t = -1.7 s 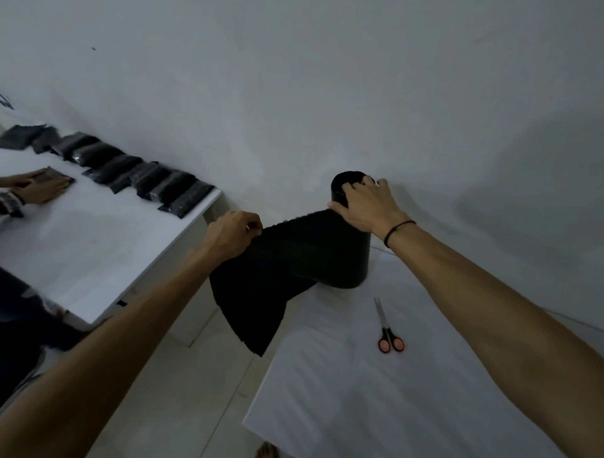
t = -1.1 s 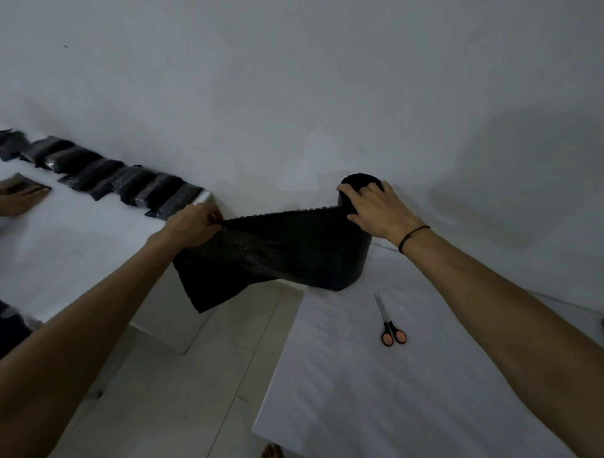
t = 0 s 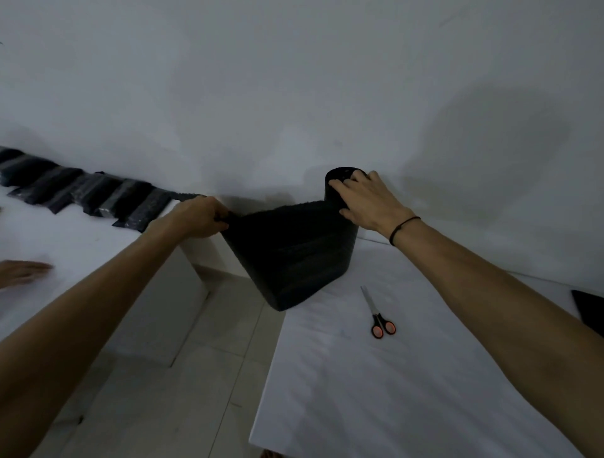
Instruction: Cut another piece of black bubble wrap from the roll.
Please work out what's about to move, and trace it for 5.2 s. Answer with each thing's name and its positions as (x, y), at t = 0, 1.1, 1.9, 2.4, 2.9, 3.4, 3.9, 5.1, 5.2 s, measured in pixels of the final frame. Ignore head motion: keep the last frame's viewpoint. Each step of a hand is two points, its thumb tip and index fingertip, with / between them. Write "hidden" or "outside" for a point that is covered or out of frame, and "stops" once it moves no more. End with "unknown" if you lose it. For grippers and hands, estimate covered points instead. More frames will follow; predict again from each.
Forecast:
black bubble wrap roll: (341, 225) (351, 217) stops
black bubble wrap sheet: (274, 257) (288, 269) (291, 277) (302, 273) (290, 267) (292, 265) (290, 256) (323, 258) (327, 257)
black and orange scissors: (377, 316) (377, 316) (375, 312) (372, 322) (338, 252) (345, 216) (325, 277) (407, 284) (413, 283)
left hand: (229, 229)/(225, 223) (291, 222)/(289, 219) (312, 226)/(296, 225) (303, 217)/(301, 224) (299, 208)/(297, 214) (309, 201)/(317, 201) (302, 192)/(308, 188) (326, 171)/(320, 174) (331, 166)/(323, 169)
right hand: (342, 209)/(335, 181) (339, 211)/(345, 187) (378, 327)/(379, 316) (373, 338)/(378, 336) (308, 268)/(330, 256) (320, 216)/(339, 214) (311, 279)/(309, 279) (385, 282)/(388, 283) (390, 281)/(393, 282)

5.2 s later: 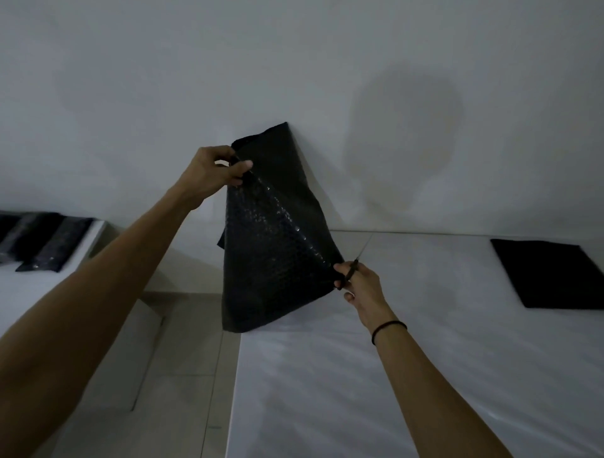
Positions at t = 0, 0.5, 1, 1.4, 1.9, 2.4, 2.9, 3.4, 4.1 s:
black bubble wrap sheet: (267, 257) (274, 270) (282, 260) (280, 247) (310, 258) (302, 253) (312, 288) (311, 292) (303, 290)
black and orange scissors: (355, 264) (359, 270) (370, 274) (370, 246) (387, 241) (383, 249) (392, 264) (390, 329) (385, 316)
left hand: (252, 162)/(245, 167) (246, 200)/(255, 166) (283, 190)/(289, 181) (306, 161)/(304, 148) (329, 173)/(316, 168) (359, 285)/(369, 247) (362, 254)/(364, 248) (343, 247)/(347, 241) (323, 250)/(331, 241)
right hand: (334, 267)/(338, 267) (339, 285)/(349, 273) (350, 288)/(367, 280) (362, 260)/(370, 248) (371, 260)/(380, 248) (368, 265)/(375, 253) (373, 279)/(384, 269) (384, 351)/(374, 338) (382, 337)/(370, 325)

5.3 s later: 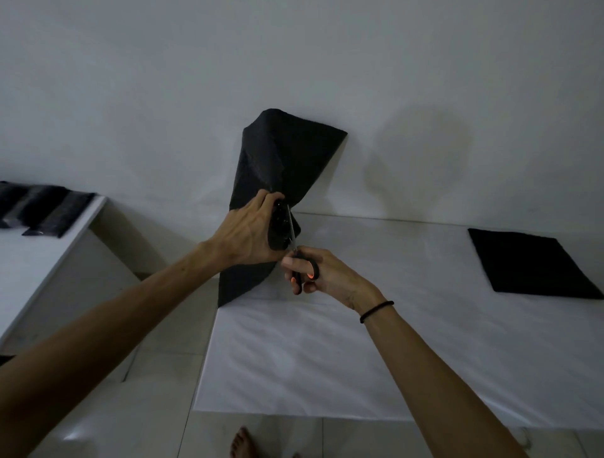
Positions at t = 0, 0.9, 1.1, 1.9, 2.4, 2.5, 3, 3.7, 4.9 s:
black bubble wrap sheet: (250, 241) (242, 236) (235, 234) (214, 247) (199, 267) (197, 272) (191, 271) (168, 290) (163, 279)
black and orange scissors: (295, 252) (275, 259) (267, 253) (247, 248) (232, 251) (228, 249) (203, 244) (191, 233) (186, 229)
left hand: (292, 256)/(280, 196) (261, 251)/(263, 242) (254, 252)/(256, 244) (231, 253)/(237, 243) (211, 253)/(217, 239) (210, 256)/(214, 243) (197, 260)/(200, 242) (173, 255)/(183, 243) (180, 291)/(186, 277)
right hand: (280, 260)/(283, 267) (253, 261)/(261, 271) (247, 262)/(257, 271) (219, 261)/(243, 254) (201, 258)/(238, 239) (196, 254)/(232, 241) (173, 262)/(209, 242) (151, 239)/(194, 229) (150, 234)/(187, 228)

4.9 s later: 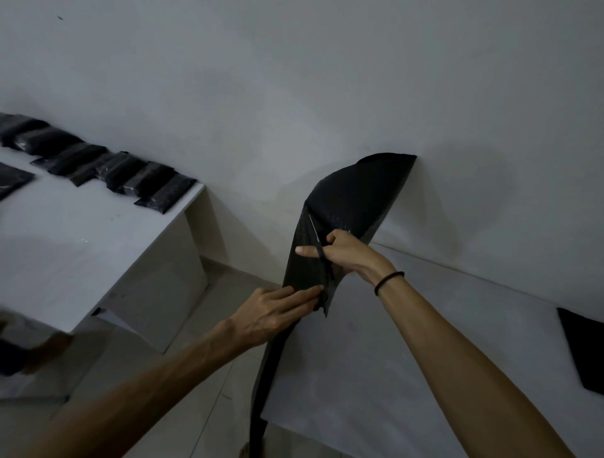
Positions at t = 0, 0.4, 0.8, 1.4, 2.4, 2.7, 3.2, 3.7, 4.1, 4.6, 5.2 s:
black bubble wrap sheet: (293, 293) (300, 245) (305, 241) (283, 284) (244, 260) (240, 266) (244, 270) (261, 234) (286, 244) (272, 229) (245, 211)
black and orange scissors: (321, 250) (318, 233) (322, 220) (303, 224) (274, 207) (281, 228) (283, 218) (302, 213) (316, 190) (303, 171) (282, 135)
left hand: (304, 308)/(317, 298) (319, 275)/(296, 266) (312, 266)/(312, 264) (295, 282)/(294, 278) (273, 273)/(270, 274) (274, 274)/(271, 276) (285, 313)/(273, 310) (282, 143)/(290, 151) (305, 129)/(293, 163) (281, 112)/(286, 139) (264, 101)/(267, 133)
right hand: (294, 249)/(316, 247) (299, 251)/(322, 240) (299, 231)/(327, 222) (282, 231)/(307, 218) (246, 202)/(275, 213) (260, 220)/(272, 239) (259, 230)/(285, 223) (281, 224)/(304, 211) (294, 200)/(320, 194) (284, 186)/(308, 172) (262, 146)/(284, 140)

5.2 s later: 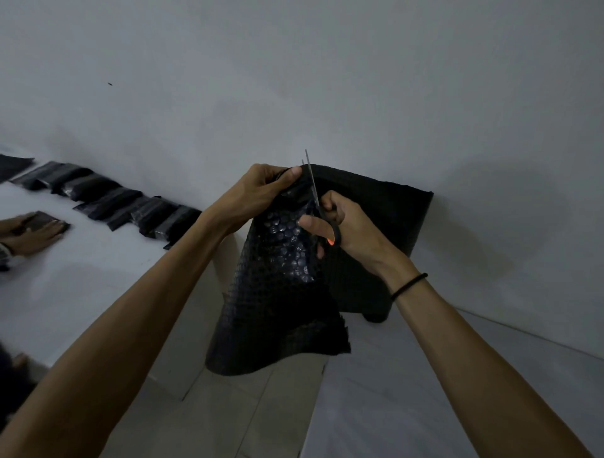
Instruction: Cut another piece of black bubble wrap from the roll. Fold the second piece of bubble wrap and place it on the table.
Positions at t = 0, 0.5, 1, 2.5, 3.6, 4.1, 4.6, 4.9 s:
black bubble wrap sheet: (277, 283) (271, 285) (281, 299) (404, 348) outside outside outside outside
black and orange scissors: (319, 206) (311, 199) (367, 246) (427, 357) hidden hidden (428, 357) (428, 357)
left hand: (300, 169)/(301, 198) (298, 180)/(299, 205) (336, 205)/(316, 229) (458, 290)/(431, 303) outside outside outside outside
right hand: (298, 220)/(320, 209) (291, 217)/(321, 206) (344, 272)/(351, 250) (437, 364)/(439, 355) outside outside unknown

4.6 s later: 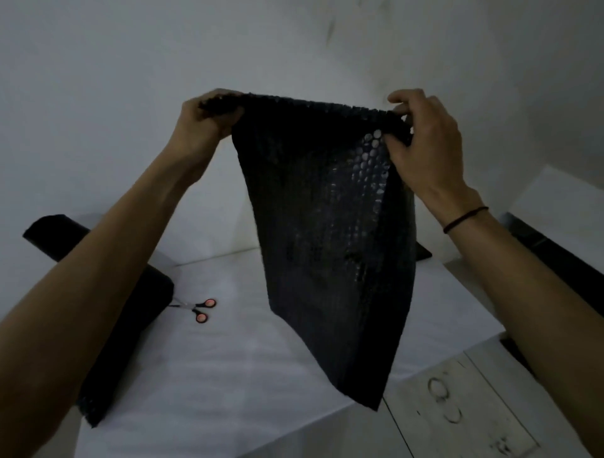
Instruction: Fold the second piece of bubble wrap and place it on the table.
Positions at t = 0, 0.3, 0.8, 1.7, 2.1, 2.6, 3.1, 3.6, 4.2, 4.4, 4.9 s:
black bubble wrap sheet: (330, 236) (323, 281) (255, 377) (314, 335) (316, 328) (299, 315) (285, 305) (289, 299) (285, 291) (276, 299) (279, 310)
left hand: (242, 117)/(248, 107) (231, 226)/(245, 221) (189, 314)/(198, 316) unknown
right hand: (388, 131)/(392, 106) (370, 260)/(373, 260) (275, 376)/(281, 393) (342, 343)/(340, 352) (351, 363)/(362, 361) (343, 352)/(349, 347) (311, 281)/(312, 275) (333, 310)/(335, 317) (314, 336)/(319, 329) (324, 329)/(326, 336) (328, 309)/(327, 314)

